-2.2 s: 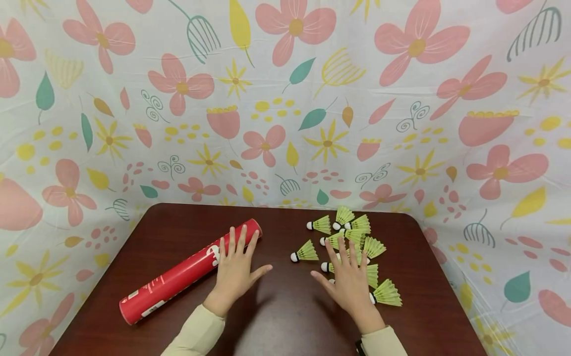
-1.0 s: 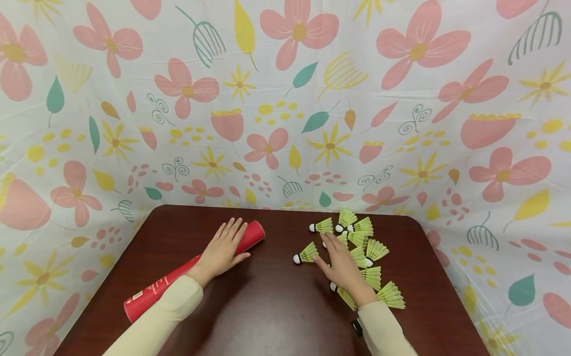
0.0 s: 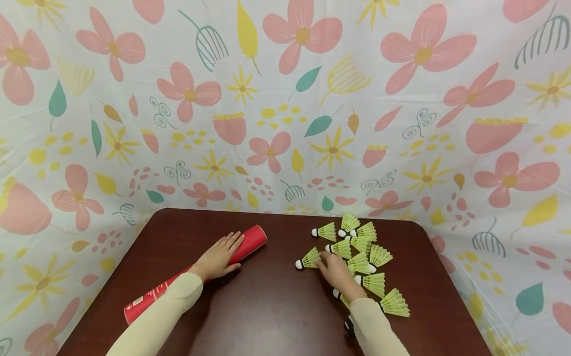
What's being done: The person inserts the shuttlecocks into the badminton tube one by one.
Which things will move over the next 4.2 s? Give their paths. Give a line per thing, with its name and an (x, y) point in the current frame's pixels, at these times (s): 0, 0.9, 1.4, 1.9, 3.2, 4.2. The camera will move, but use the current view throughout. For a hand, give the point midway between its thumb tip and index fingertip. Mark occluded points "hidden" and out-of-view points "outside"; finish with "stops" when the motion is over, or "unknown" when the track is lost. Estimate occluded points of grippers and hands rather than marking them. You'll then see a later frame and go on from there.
red shuttlecock tube: (195, 272) (195, 275) (196, 272) (203, 267) hidden (223, 269)
yellow shuttlecock: (309, 260) (309, 258) (309, 256) (310, 245) (297, 240) hidden
right hand: (325, 257) (324, 259) (325, 256) (328, 246) (311, 246) (308, 256)

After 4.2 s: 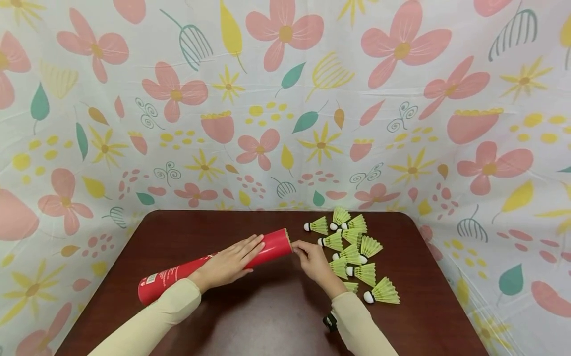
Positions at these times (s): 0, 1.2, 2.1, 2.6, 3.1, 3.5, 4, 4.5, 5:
yellow shuttlecock: (339, 267) (339, 267) (335, 267) (328, 265) (321, 253) (316, 244) (307, 242) (301, 244) (298, 245)
right hand: (300, 251) (341, 248) (353, 270) (347, 267) (340, 257) (336, 249) (325, 246) (314, 248) (308, 251)

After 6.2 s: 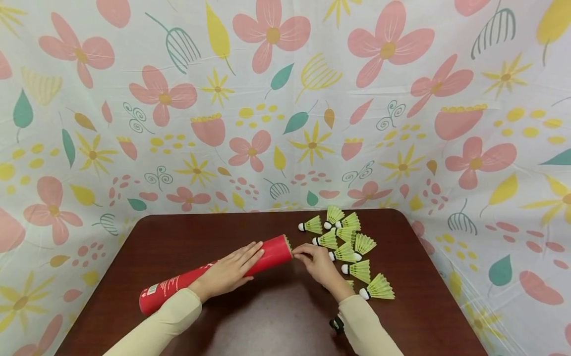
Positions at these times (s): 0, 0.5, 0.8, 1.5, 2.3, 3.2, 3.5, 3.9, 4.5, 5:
yellow shuttlecock: (358, 270) (358, 270) (358, 270) (358, 270) (355, 265) (337, 249) (327, 243) (311, 240) (295, 243) (289, 247)
right hand: (302, 256) (337, 252) (357, 255) (379, 267) (377, 264) (360, 248) (349, 244) (334, 241) (315, 246) (306, 249)

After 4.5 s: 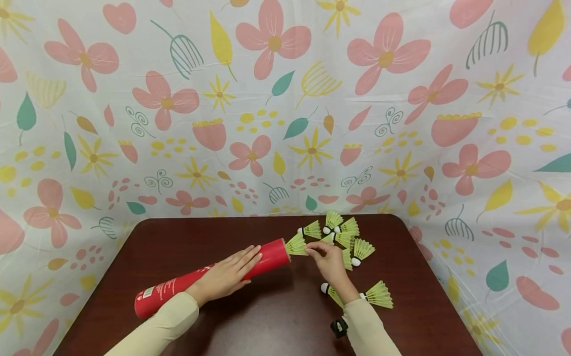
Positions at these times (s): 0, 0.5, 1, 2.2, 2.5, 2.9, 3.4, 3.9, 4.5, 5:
yellow shuttlecock: (344, 259) (344, 259) (344, 259) (344, 259) (344, 259) (344, 259) (344, 259) (336, 260) (336, 253) (318, 248)
right hand: (314, 249) (305, 253) (303, 255) (298, 258) (311, 253) (342, 248) (360, 257) (357, 262) (358, 256) (340, 251)

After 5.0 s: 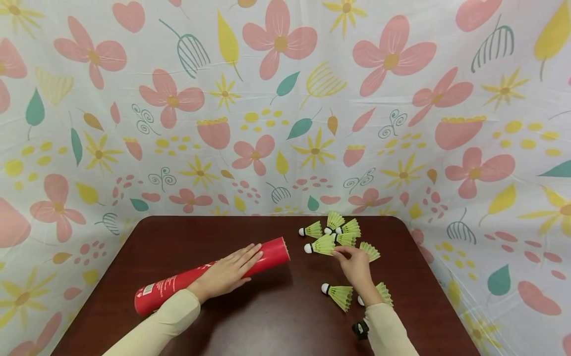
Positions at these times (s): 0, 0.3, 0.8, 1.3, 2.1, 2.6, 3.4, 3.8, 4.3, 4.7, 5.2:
yellow shuttlecock: (321, 246) (310, 244) (297, 244) (293, 246) (290, 250) hidden hidden hidden hidden hidden hidden
right hand: (342, 252) (331, 250) (317, 251) (308, 254) (302, 258) (302, 261) (358, 240) (380, 237) (383, 250) stops

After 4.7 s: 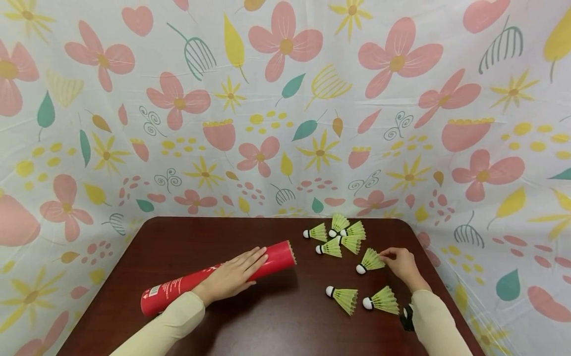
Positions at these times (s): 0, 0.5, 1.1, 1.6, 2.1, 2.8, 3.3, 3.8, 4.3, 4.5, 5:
yellow shuttlecock: (369, 261) (370, 260) (366, 250) (352, 244) (334, 243) (315, 244) (305, 248) (301, 251) (299, 253) (298, 253) hidden
right hand: (389, 257) (390, 257) (387, 250) (372, 245) (355, 243) (333, 246) (321, 251) (315, 255) (311, 258) stops

